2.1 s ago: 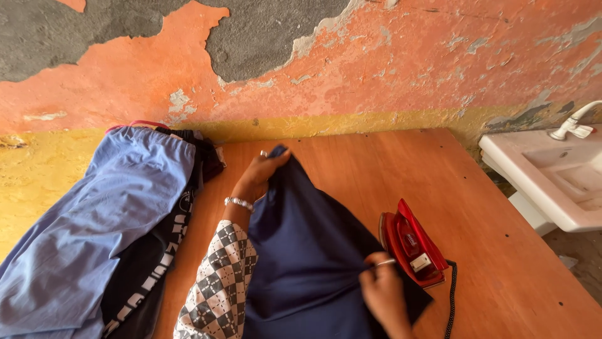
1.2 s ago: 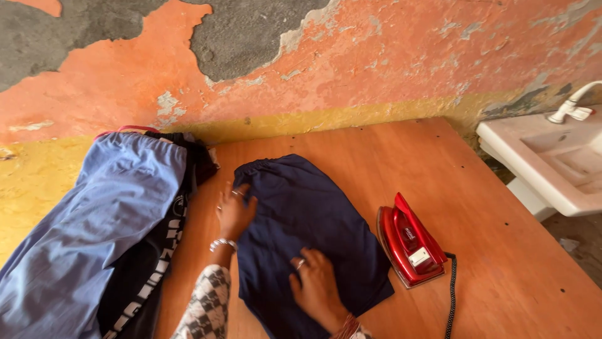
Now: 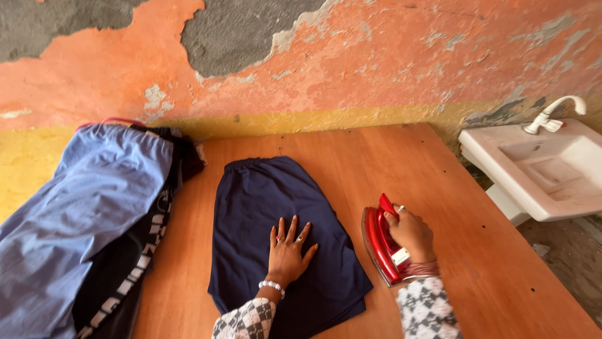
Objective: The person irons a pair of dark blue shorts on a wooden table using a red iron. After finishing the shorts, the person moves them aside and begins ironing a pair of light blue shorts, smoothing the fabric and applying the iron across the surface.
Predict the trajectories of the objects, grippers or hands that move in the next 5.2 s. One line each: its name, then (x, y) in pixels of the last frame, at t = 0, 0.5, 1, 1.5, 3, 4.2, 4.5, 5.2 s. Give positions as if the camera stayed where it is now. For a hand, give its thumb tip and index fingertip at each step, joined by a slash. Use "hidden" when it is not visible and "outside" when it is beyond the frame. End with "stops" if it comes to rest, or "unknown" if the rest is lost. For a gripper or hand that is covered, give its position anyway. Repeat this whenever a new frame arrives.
red iron: (386, 243) (393, 244) (340, 235) (323, 244) (317, 288) (295, 282) (291, 294) (277, 288)
left hand: (316, 246)/(308, 223) (269, 241)/(254, 227) (258, 240)/(246, 225) (260, 242)/(247, 227) (259, 263)/(246, 249) (229, 267)/(214, 252) (224, 274)/(209, 260) (226, 271)/(213, 256)
right hand: (387, 212)/(392, 204) (392, 216)/(398, 197) (336, 201)/(338, 181) (321, 214)/(323, 193) (315, 259)/(310, 236) (291, 252)/(284, 231) (287, 267)/(275, 250) (267, 265)/(254, 246)

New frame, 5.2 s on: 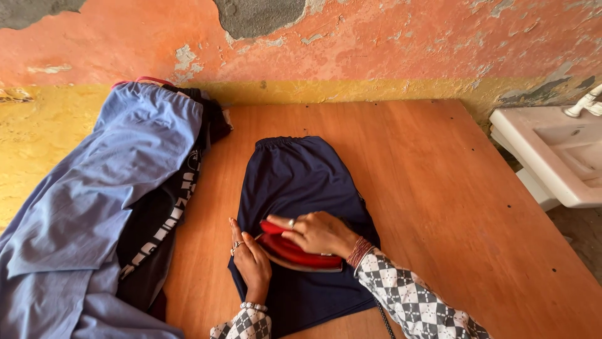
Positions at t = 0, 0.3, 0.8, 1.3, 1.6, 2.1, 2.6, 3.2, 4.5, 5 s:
red iron: (297, 247) (291, 212) (285, 207) (277, 207) (283, 188) (280, 186) (294, 179) (303, 179) (334, 186) (385, 220)
left hand: (245, 233)/(232, 219) (249, 234)/(235, 220) (267, 236)/(249, 221) stops
right hand: (285, 229)/(273, 210) (284, 188)/(284, 168) (278, 183)/(276, 165) (269, 188)/(264, 169) (276, 160)/(280, 143) (275, 164)/(278, 146) (299, 162)/(309, 145) (300, 155)/(310, 140) (325, 164)/(322, 146) (385, 197)/(386, 177)

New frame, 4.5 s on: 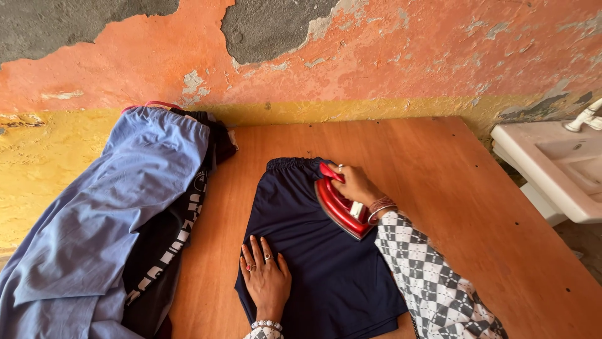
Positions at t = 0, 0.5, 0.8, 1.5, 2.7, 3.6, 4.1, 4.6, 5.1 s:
dark blue shorts: (315, 250) (315, 250) (315, 250) (326, 249) (383, 197) (483, 195) (468, 202) (495, 184) (467, 197)
red iron: (342, 202) (395, 237) (426, 268) stops
left hand: (278, 253)/(260, 238) (277, 254)/(259, 238) (277, 254)/(259, 239) (277, 255)/(259, 240) (317, 146)/(306, 135) (419, 208)/(409, 182) (420, 191)/(416, 170) (417, 208)/(410, 183) (340, 237)/(326, 212)
right hand: (332, 180)/(329, 163) (394, 213)/(393, 192) (424, 244)/(425, 222) (358, 245)/(385, 231) (390, 184)/(376, 177) (447, 229)/(448, 208) (439, 199)/(441, 184) (448, 244)/(439, 219) (443, 225)/(439, 218)

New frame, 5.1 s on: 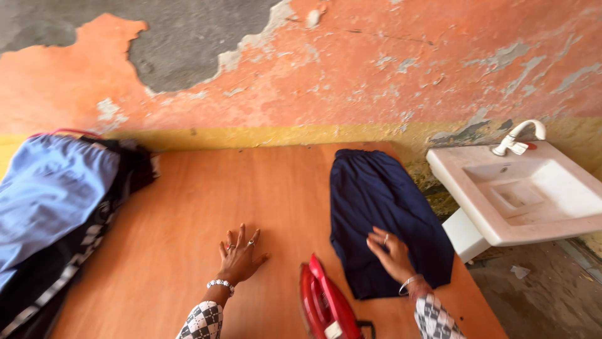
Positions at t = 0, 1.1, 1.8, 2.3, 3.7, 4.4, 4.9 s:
light blue pants with pink drawstring: (49, 193) outside (38, 289) (144, 277) (256, 264) (235, 218) (217, 229)
left hand: (269, 255)/(259, 230) (55, 276)/(15, 267) (163, 283)/(157, 264) (213, 304)/(209, 288) (245, 243)/(239, 245) (135, 169)/(114, 147) (137, 277)/(128, 253)
right hand: (368, 242)/(370, 234) (224, 276)/(245, 245) (208, 265)/(216, 260) (218, 194)/(221, 203) (291, 216)/(297, 195) (345, 166)/(356, 160) (217, 293)/(216, 272)

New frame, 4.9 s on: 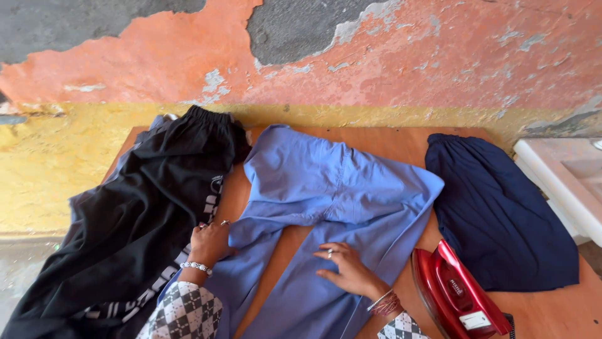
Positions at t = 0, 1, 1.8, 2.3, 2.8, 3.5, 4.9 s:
light blue pants with pink drawstring: (325, 212) (314, 229) (315, 237) (318, 244) (317, 252) (314, 269) (320, 224)
left hand: (234, 252)/(225, 229) (286, 242)/(272, 238) (284, 233)/(279, 212) (296, 273)/(286, 245) (303, 244)/(300, 219) (275, 223)/(262, 216) (262, 241)/(247, 213)
right hand: (319, 274)/(316, 254) (321, 261)/(317, 233) (306, 322)/(295, 296) (346, 248)/(364, 229) (356, 238)/(365, 236) (366, 241)/(371, 237) (320, 299)/(338, 255)

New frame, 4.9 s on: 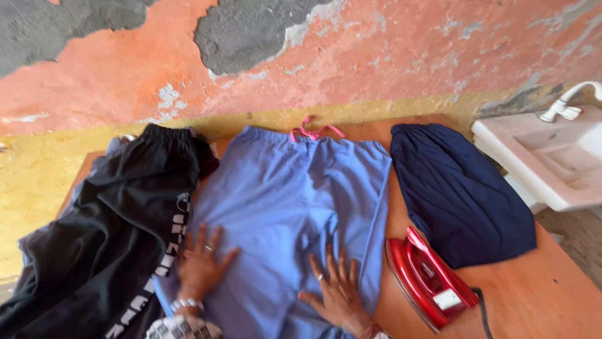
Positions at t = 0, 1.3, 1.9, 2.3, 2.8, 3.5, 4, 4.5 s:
light blue pants with pink drawstring: (292, 221) (279, 220) (297, 221) (305, 221) (303, 235) (303, 242) (309, 243) (296, 212)
left hand: (235, 246)/(216, 220) (240, 324)/(238, 303) (357, 273)/(335, 259) (303, 281)/(296, 259) (274, 306)/(245, 280) (265, 296)/(245, 282) (290, 261)/(288, 240) (271, 200)/(254, 181)
right hand: (298, 295)/(312, 250) (311, 331)/(304, 299) (337, 235)/(320, 219) (359, 296)/(362, 295) (344, 270)/(347, 255) (375, 231)/(378, 220) (338, 272)/(337, 256) (315, 196)/(327, 172)

